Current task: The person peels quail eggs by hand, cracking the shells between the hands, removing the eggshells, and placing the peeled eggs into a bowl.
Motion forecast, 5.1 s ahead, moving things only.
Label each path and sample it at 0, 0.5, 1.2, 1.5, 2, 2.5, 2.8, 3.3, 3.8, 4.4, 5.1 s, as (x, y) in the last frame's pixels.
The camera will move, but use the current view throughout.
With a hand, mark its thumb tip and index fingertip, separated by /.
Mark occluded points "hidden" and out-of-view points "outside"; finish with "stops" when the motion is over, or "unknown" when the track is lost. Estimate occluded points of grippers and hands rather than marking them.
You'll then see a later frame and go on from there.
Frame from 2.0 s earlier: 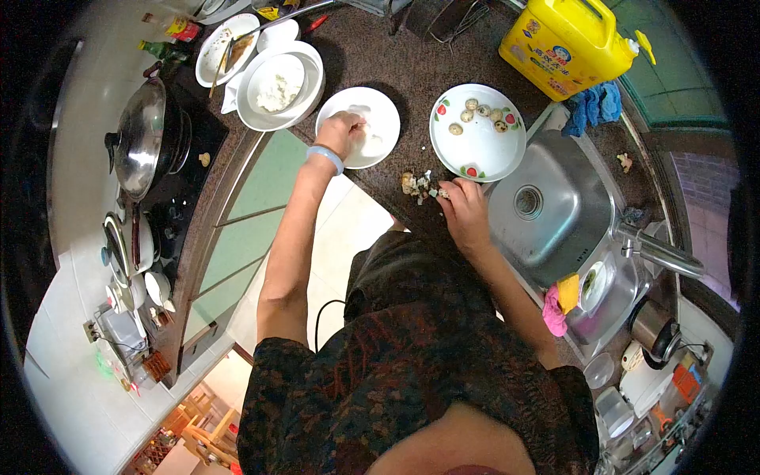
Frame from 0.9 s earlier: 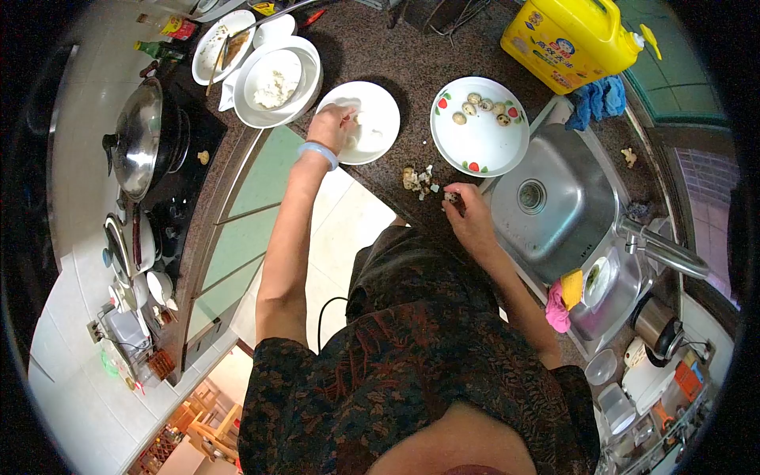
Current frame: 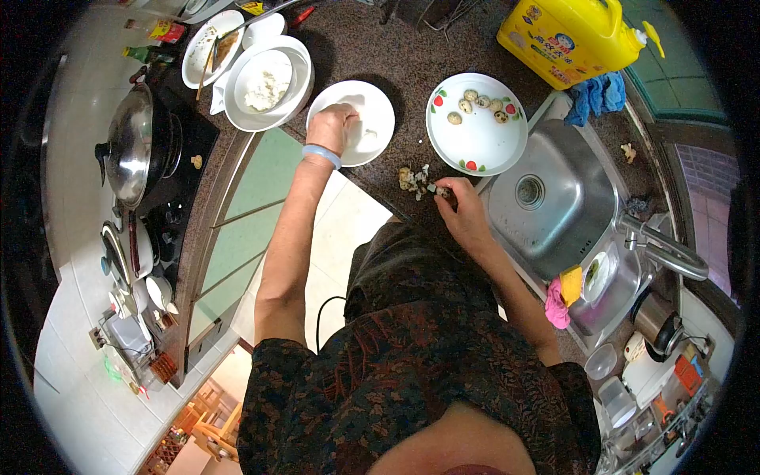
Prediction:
left hand: (352, 118)/(352, 115) (349, 107)/(346, 102) (459, 144)/(479, 128) (444, 161)/(462, 146) (386, 204)/(392, 194) (391, 210)/(397, 201) (391, 213)/(398, 202) (392, 212)/(399, 201) (393, 211)/(400, 201) (398, 209)/(404, 198) (401, 210)/(408, 199)
right hand: (438, 197)/(441, 182) (445, 203)/(447, 188) (454, 199)/(460, 183) (447, 201)/(449, 184) (443, 204)/(443, 187) (441, 202)/(442, 185) (437, 202)/(441, 182) (440, 198)/(441, 181) (436, 199)/(442, 188) (438, 198)/(442, 186) (428, 201)/(442, 194)

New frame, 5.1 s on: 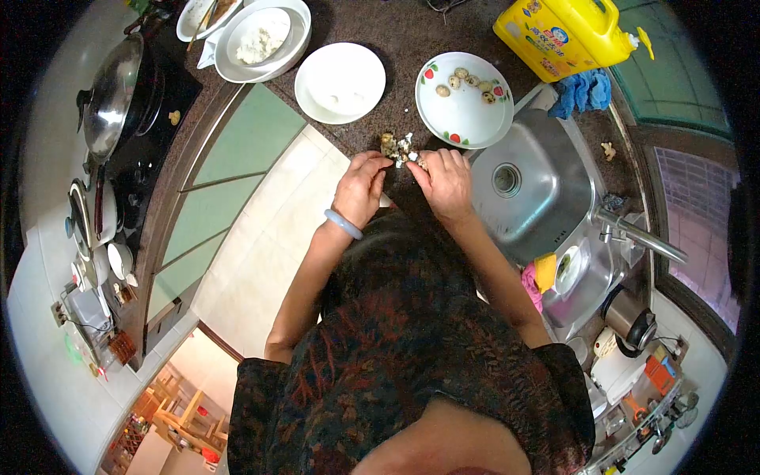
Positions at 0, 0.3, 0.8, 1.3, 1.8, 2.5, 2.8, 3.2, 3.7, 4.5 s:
quail egg: (422, 163) (411, 157) hidden hidden hidden (405, 142) (410, 143) (405, 151) (397, 153) (393, 143)
left hand: (382, 172)/(391, 161) (378, 149)/(389, 140) (404, 130)/(415, 100) (415, 137)/(401, 105) (415, 141)/(410, 113) (387, 141)/(408, 132) (405, 150)/(410, 131) (409, 161)/(407, 141) (399, 162)/(399, 146) (392, 153)/(390, 138)
right hand: (410, 166)/(426, 160) (407, 166)/(409, 145) (439, 149)/(426, 116) (436, 157)/(403, 140) (452, 129)/(416, 123) (424, 157)/(433, 140) (418, 157)/(428, 141) (416, 156)/(422, 144) (412, 155)/(411, 143) (405, 152)/(406, 143)

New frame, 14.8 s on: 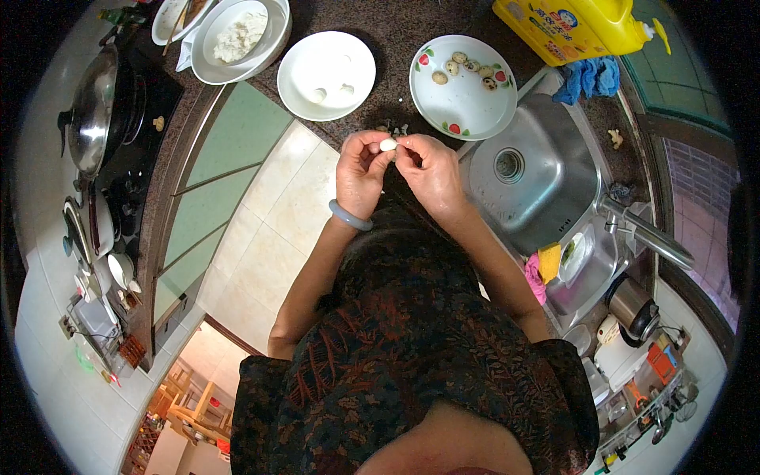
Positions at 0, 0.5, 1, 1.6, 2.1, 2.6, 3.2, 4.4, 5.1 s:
left hand: (394, 153)/(386, 136) (394, 153)/(388, 135) (387, 150)/(388, 132) (383, 151)/(390, 132) (391, 156)/(391, 133) (392, 155)/(390, 140) (388, 151)/(390, 131) (395, 155)/(389, 136) (376, 142)/(383, 129)

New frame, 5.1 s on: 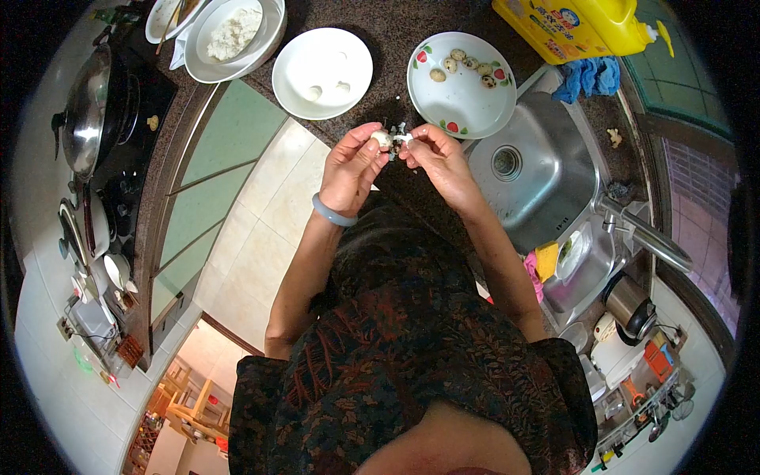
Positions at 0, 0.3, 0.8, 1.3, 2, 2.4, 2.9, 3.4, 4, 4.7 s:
quail egg: (381, 139) (379, 136) (385, 135) (389, 144) (385, 140) (383, 140) (380, 141) (384, 139) (341, 105) (361, 61)
left hand: (373, 141)/(380, 128) (371, 138)/(373, 125) (368, 137)/(374, 127) (378, 137)/(386, 130) (390, 148)/(388, 133) (390, 149)/(384, 131) (386, 149)/(380, 131) (387, 147)/(385, 128) (346, 112)/(340, 94) (363, 70)/(360, 55)
right hand: (407, 144)/(405, 141) (404, 150)/(402, 146) (415, 141)/(410, 142) (400, 150)/(400, 135) (398, 149)/(403, 136) (398, 146)/(399, 133) (396, 146)/(397, 135) (398, 140)/(402, 131) (414, 139)/(414, 130) (445, 127)/(446, 116)

